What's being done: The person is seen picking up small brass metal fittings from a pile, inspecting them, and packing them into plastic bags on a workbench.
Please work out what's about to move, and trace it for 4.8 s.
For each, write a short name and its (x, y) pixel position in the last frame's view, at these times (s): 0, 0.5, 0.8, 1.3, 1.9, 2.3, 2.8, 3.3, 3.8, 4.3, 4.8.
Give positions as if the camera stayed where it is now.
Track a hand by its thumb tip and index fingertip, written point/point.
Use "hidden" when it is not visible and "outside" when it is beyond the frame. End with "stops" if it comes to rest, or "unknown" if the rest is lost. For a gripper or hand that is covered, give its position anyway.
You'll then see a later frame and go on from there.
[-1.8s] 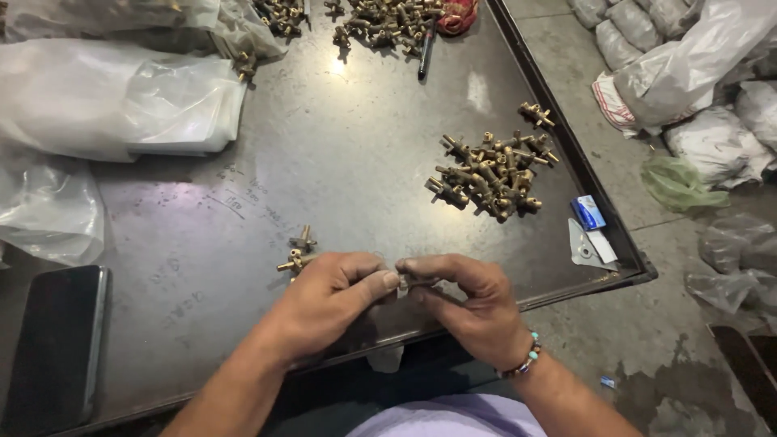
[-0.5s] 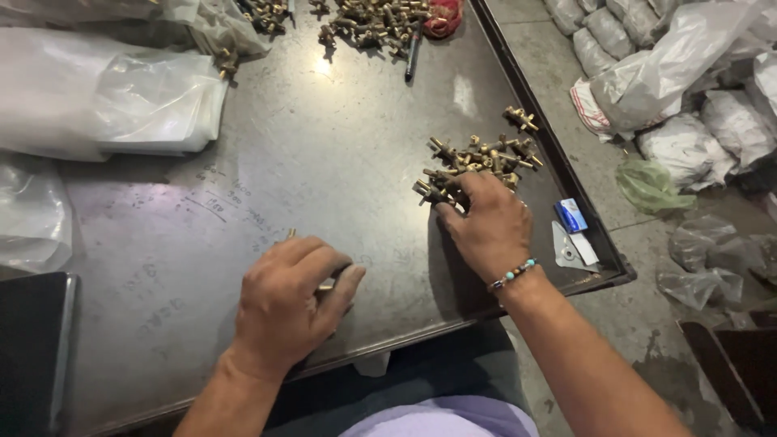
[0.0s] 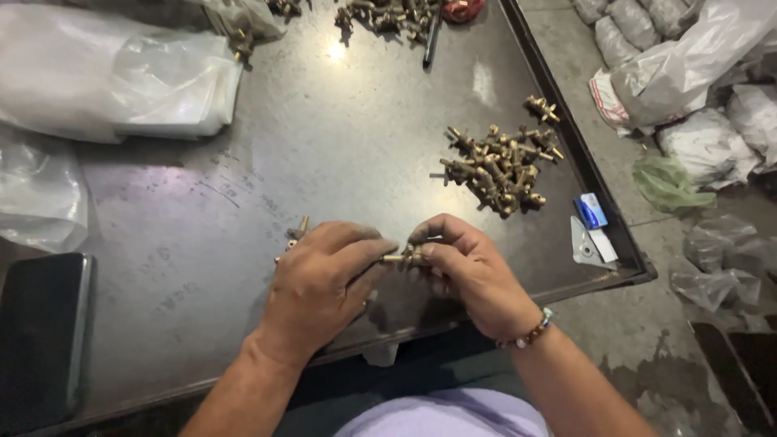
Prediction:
small brass fitting: (407, 257) (402, 256) (401, 260) (402, 262) (373, 265) hidden hidden hidden hidden hidden hidden
small brass fitting: (456, 171) (456, 171) (456, 171) (456, 171) (456, 171) (450, 168) (395, 244) (403, 257) (411, 259) (411, 263) (414, 264)
left hand: (386, 265)/(386, 235) (390, 267)/(383, 257) (390, 264)/(375, 265) (382, 265)/(374, 275) (375, 264)/(365, 260) (345, 241)/(338, 229) (378, 251)/(366, 225) (388, 264)/(378, 253) (394, 268)/(381, 264) (398, 271)/(377, 276) (403, 273)/(387, 274)
right hand: (427, 245)/(416, 237) (420, 239)/(409, 256) (413, 253)/(408, 264) (409, 271)/(407, 239) (453, 188)/(463, 178) (455, 173)/(464, 164) (405, 255)/(418, 237) (413, 265)/(408, 251) (426, 253)/(411, 258) (420, 260)/(406, 257) (424, 261)/(410, 262)

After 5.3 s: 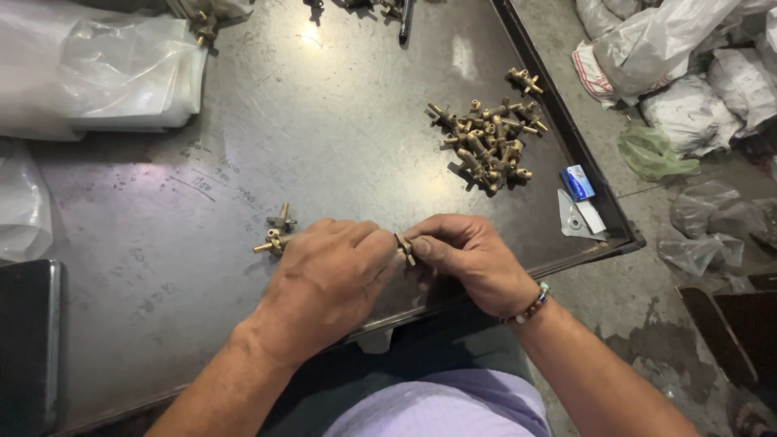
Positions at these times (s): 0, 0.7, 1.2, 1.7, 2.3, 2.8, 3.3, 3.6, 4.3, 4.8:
small brass fitting: (406, 249) (407, 263) (401, 261) (403, 265) (398, 263) (387, 264) (354, 292) (347, 303) hidden hidden
small brass fitting: hidden hidden hidden hidden hidden (472, 159) (472, 159) (474, 158) (400, 248) (400, 255)
heap of brass fittings: (277, 233) (277, 233) (277, 233) (277, 233) (277, 233) (277, 233) (272, 242) (273, 246) (276, 255) (276, 255)
left hand: (399, 262)/(378, 265) (400, 273)/(375, 284) (395, 271)/(372, 278) (383, 263)/(387, 305) (381, 269)/(383, 302) (383, 283)/(359, 292) (367, 289)/(360, 254) (331, 250)/(324, 242) (392, 269)/(385, 252) (389, 262)/(376, 263)
right hand: (420, 245)/(404, 244) (421, 254)/(404, 253) (413, 255)/(398, 254) (418, 279)/(405, 254) (414, 275)/(403, 253) (412, 254)/(400, 243) (470, 176)/(483, 155) (457, 168)/(477, 156) (411, 225)/(410, 245) (406, 235)/(407, 252)

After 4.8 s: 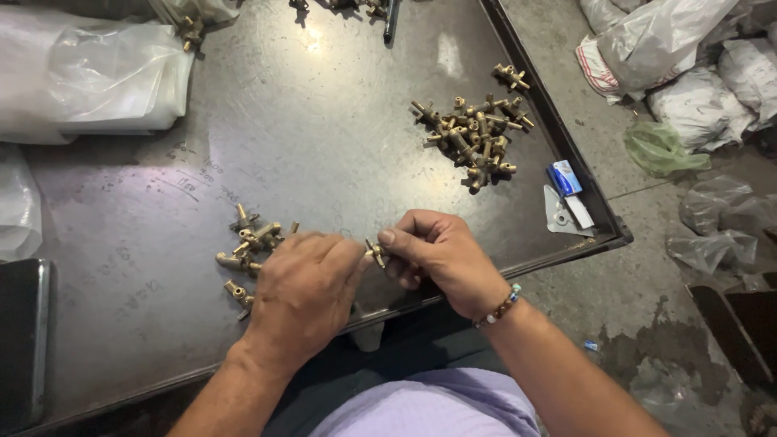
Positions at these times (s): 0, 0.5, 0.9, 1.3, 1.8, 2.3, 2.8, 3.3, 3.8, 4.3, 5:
small brass fitting: (378, 252) (389, 244) (380, 248) (372, 254) (331, 286) hidden hidden hidden hidden hidden hidden
small brass fitting: (476, 180) (476, 180) (476, 180) (476, 180) (476, 180) (479, 185) (386, 252) (386, 254) (387, 257) (395, 263) (317, 252)
left hand: (366, 259)/(353, 260) (371, 255)/(356, 266) (356, 254)/(353, 270) (362, 265)/(341, 270) (346, 291)/(334, 254) (300, 242)/(284, 215) (368, 270)/(359, 250) (373, 267)/(367, 257) (380, 265)/(362, 268) (370, 264)/(367, 293) (311, 262)/(292, 264)
right hand: (386, 233)/(389, 250) (395, 248)/(388, 226) (389, 253)/(382, 241) (388, 243)/(387, 259) (494, 188)/(511, 161) (482, 192)/(497, 185) (409, 236)/(395, 236) (408, 238)/(397, 251) (403, 256)/(391, 245) (400, 275)/(394, 247) (442, 206)/(443, 179)

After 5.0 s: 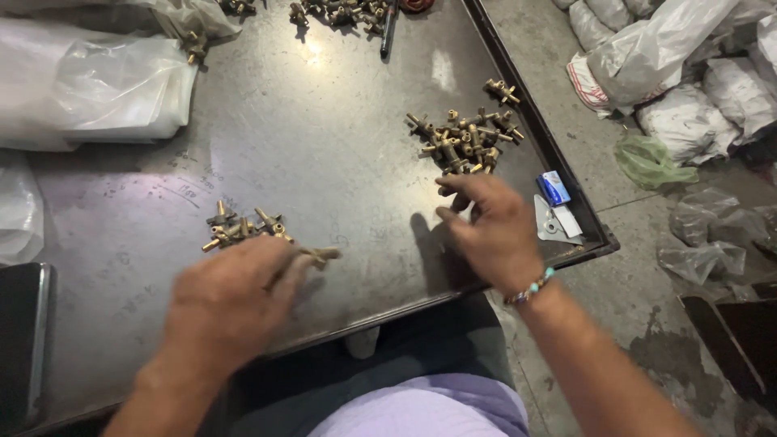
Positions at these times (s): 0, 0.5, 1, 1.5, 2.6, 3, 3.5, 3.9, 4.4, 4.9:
small brass fitting: (318, 255) (301, 231) (301, 231) (301, 231) (301, 231) (301, 231) (301, 231) hidden hidden hidden
small brass fitting: (452, 188) (448, 183) (383, 259) (380, 252) (374, 265) (372, 270) hidden hidden hidden hidden
small brass fitting: hidden hidden (450, 159) (450, 159) (450, 159) (450, 159) (461, 154) (456, 161) (369, 238) (362, 246)
heap of brass fittings: (245, 237) (245, 237) (245, 237) (245, 237) (245, 237) (245, 237) (255, 251) (249, 229) (231, 222) (231, 222)
left hand: (312, 265)/(294, 266) (326, 262)/(308, 248) (374, 272)/(364, 259) (365, 261)/(355, 260) (348, 264)/(353, 286) (354, 281)/(348, 278) (266, 255)/(238, 242) (309, 261)/(307, 229) (367, 258)/(355, 229) (351, 249)/(340, 250)
right hand: (439, 212)/(440, 186) (431, 201)/(443, 191) (399, 238)/(398, 258) (396, 232)/(393, 255) (377, 273)/(372, 253) (381, 252)/(384, 282) (441, 159)/(463, 148) (434, 167)/(450, 162) (394, 215)/(395, 230) (383, 230)/(375, 242)

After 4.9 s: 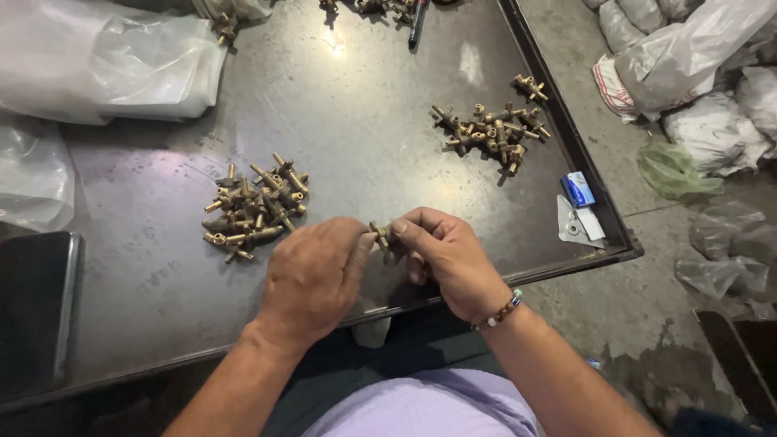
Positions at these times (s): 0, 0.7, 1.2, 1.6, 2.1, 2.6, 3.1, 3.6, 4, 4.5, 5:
small brass fitting: (382, 238) (386, 240) (381, 250) (292, 209) (323, 219) stops
small brass fitting: (446, 119) (446, 119) (446, 119) (446, 119) (439, 130) (375, 242) (364, 245) (367, 252) (375, 250) (386, 241) (377, 255)
left hand: (371, 240)/(359, 241) (364, 242)/(365, 255) (366, 254)/(357, 265) (286, 215)/(270, 225) (285, 222)/(266, 222) (348, 257)/(344, 220) (354, 258)/(345, 248) (360, 260)/(351, 254) (370, 261)/(348, 267) (362, 248)/(367, 274) (367, 267)/(361, 264)
right hand: (402, 223)/(393, 235) (395, 241)/(388, 226) (390, 234)/(390, 254) (441, 161)/(452, 148) (443, 140)/(450, 129) (388, 245)/(389, 236) (387, 241)/(373, 244) (386, 245)/(376, 246) (393, 243)/(380, 247) (391, 253)/(379, 226) (389, 242)/(388, 263)

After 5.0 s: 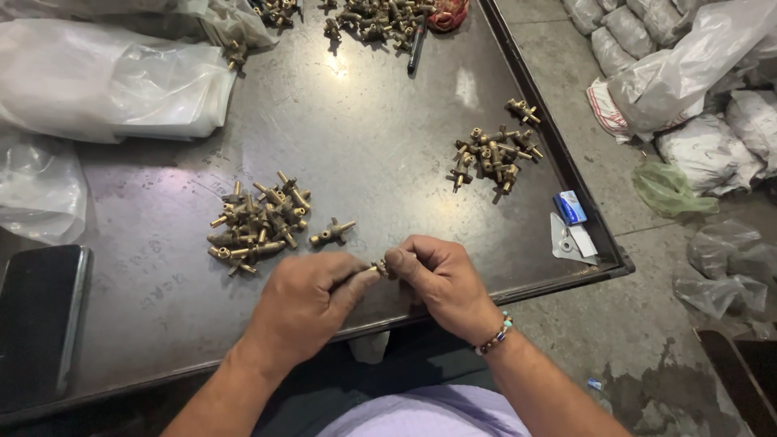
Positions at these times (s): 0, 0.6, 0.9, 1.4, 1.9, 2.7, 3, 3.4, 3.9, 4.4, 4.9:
small brass fitting: (333, 232) (333, 232) (322, 220) hidden hidden hidden hidden hidden hidden hidden hidden
small brass fitting: (460, 172) (458, 173) (439, 188) (395, 252) (384, 260) (384, 266) (386, 263) (381, 269) (286, 236) hidden hidden
small brass fitting: hidden hidden hidden (506, 178) (506, 178) (506, 178) (506, 178) (506, 178) (506, 178) (493, 185) (375, 256)
left hand: (372, 279)/(365, 276) (317, 245)/(276, 211) (334, 237)/(313, 215) (377, 261)/(372, 236) (373, 266)/(361, 264) (366, 267)/(369, 291) (367, 269)/(369, 291) (372, 285)/(356, 285) (281, 223)/(258, 222) (316, 254)/(303, 251) (364, 262)/(359, 249)
right hand: (393, 255)/(391, 276) (478, 169)/(465, 157) (450, 187)/(456, 177) (417, 237)/(401, 241) (400, 248)/(390, 261) (394, 271)/(380, 253) (398, 264)/(387, 253) (396, 250)/(399, 275) (521, 184)/(517, 160) (483, 200)/(497, 192) (388, 264)/(385, 259)

